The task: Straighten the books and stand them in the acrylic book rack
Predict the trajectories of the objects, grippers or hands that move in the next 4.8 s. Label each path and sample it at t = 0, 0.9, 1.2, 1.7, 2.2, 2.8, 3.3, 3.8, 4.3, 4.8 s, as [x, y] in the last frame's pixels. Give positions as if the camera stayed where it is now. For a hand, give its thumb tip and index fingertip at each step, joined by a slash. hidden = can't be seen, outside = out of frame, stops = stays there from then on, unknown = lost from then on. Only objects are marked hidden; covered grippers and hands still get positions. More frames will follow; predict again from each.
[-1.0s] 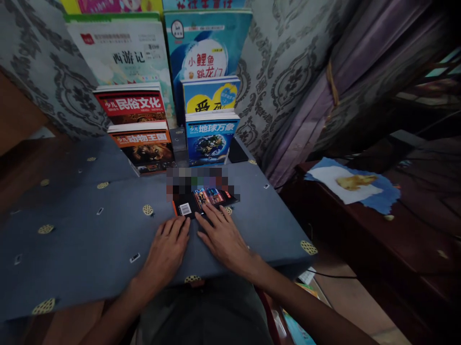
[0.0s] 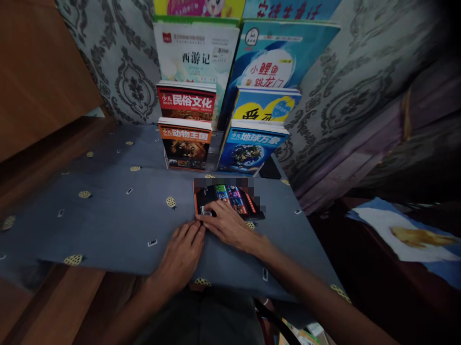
black book with barcode: [228, 201] [218, 233] [218, 234] [216, 235] [217, 234] [215, 236] [211, 236] [210, 234] [214, 235] [214, 214]
left hand: [200, 240]/[206, 227] [189, 208]/[191, 205] [191, 209]/[194, 201] [191, 209]/[196, 199] [191, 208]/[195, 199] [190, 207]/[195, 197] [216, 204]/[220, 195] [223, 194]/[220, 192] [221, 187]/[217, 194] [202, 185]/[196, 177]
right hand: [205, 222]/[195, 217] [223, 208]/[224, 199] [207, 211]/[204, 199] [196, 215]/[195, 197] [212, 210]/[211, 194] [228, 198]/[219, 191] [234, 192]/[224, 185] [229, 202]/[228, 188] [228, 206]/[228, 206] [236, 196]/[234, 197]

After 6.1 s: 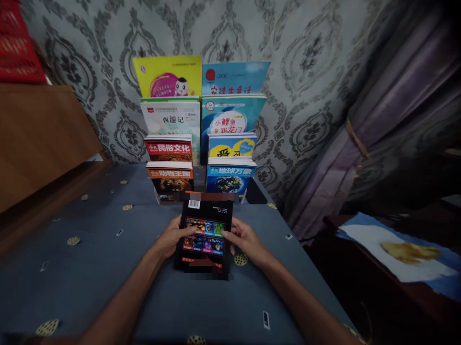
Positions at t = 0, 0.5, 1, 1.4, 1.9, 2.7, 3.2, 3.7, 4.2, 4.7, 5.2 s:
black book with barcode: [205, 236] [204, 234] [203, 234] [202, 235] [199, 235] [166, 219] [148, 209] [147, 210] [151, 222] [163, 219] [161, 201]
left hand: [199, 228]/[199, 218] [198, 227]/[199, 215] [198, 227]/[198, 215] [197, 227]/[197, 215] [193, 227]/[194, 215] [156, 223]/[162, 210] [143, 216]/[144, 210] [146, 218]/[146, 212] [148, 217]/[152, 210] [152, 211]/[160, 204] [155, 200]/[158, 194]
right hand: [219, 232]/[214, 221] [219, 232]/[213, 222] [217, 237]/[211, 235] [215, 240]/[210, 238] [211, 239]/[208, 238] [176, 223]/[180, 223] [167, 218]/[163, 217] [169, 220]/[166, 219] [180, 215]/[169, 208] [184, 213]/[175, 201] [189, 200]/[182, 189]

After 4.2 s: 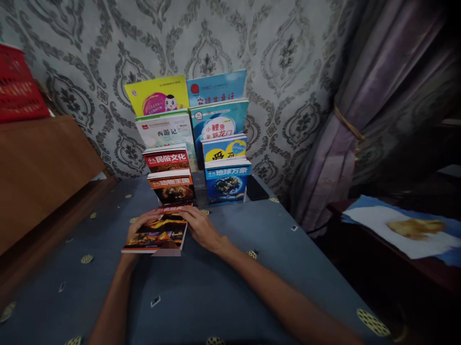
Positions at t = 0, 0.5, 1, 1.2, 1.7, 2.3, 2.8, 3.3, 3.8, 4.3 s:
black book with barcode: [158, 232] [170, 227] [165, 210] [163, 197] [172, 185] [175, 186] [176, 186] [175, 189] stops
left hand: [156, 227]/[159, 220] [158, 221]/[165, 214] [160, 210]/[162, 204] [160, 201]/[159, 196] [161, 192]/[158, 189] [162, 192]/[155, 183] [158, 181]/[149, 163] [151, 182]/[154, 164] [151, 185]/[155, 168] [150, 188]/[157, 171]
right hand: [185, 221]/[174, 216] [188, 219]/[179, 209] [192, 205]/[183, 196] [190, 196]/[185, 193] [192, 189]/[189, 188] [194, 190]/[192, 187] [194, 190]/[192, 186] [195, 190]/[192, 187] [195, 192]/[194, 190] [196, 194]/[195, 191]

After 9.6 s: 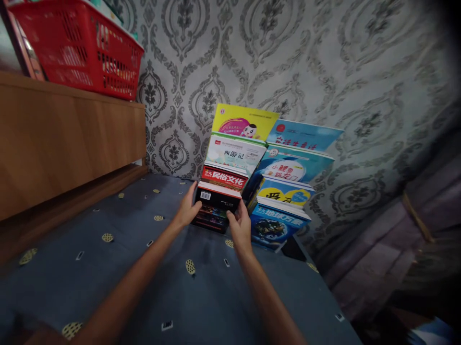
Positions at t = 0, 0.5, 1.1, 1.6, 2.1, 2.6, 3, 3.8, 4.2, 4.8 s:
left hand: [199, 202]/[197, 180] [201, 201]/[202, 180] [198, 200]/[200, 187] [197, 200]/[202, 188] [196, 193]/[200, 185] [183, 191]/[189, 182] [184, 196]/[190, 188] [182, 217]/[189, 212] [182, 239]/[189, 237] [177, 231]/[182, 229]
right hand: [228, 210]/[237, 195] [224, 211]/[235, 197] [225, 211]/[235, 198] [225, 211]/[236, 199] [224, 211]/[236, 198] [223, 217]/[237, 204] [230, 252]/[242, 236] [301, 298]/[299, 280] [301, 284]/[297, 269] [300, 280]/[299, 267]

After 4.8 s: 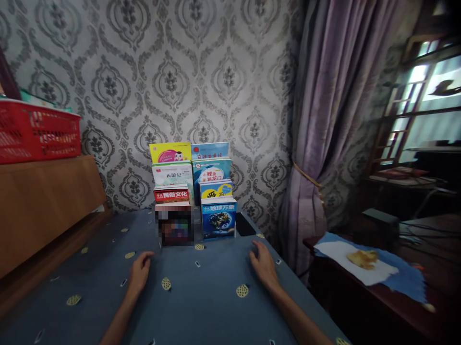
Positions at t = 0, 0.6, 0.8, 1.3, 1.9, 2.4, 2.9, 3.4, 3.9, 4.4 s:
left hand: [149, 257]/[154, 254] [152, 260]/[157, 258] [151, 237]/[156, 232] [176, 171]/[176, 160] [176, 167]/[175, 161] [196, 168]/[199, 160] [197, 165]/[199, 160] [198, 163]/[199, 161] [199, 182]/[204, 180] [202, 187]/[203, 184]
right hand: [251, 250]/[250, 241] [250, 243]/[250, 235] [250, 243]/[250, 235] [251, 244]/[251, 236] [251, 244]/[251, 236] [249, 229]/[248, 222] [227, 155]/[225, 153] [227, 157]/[225, 152] [233, 178]/[231, 175] [229, 183]/[226, 182]

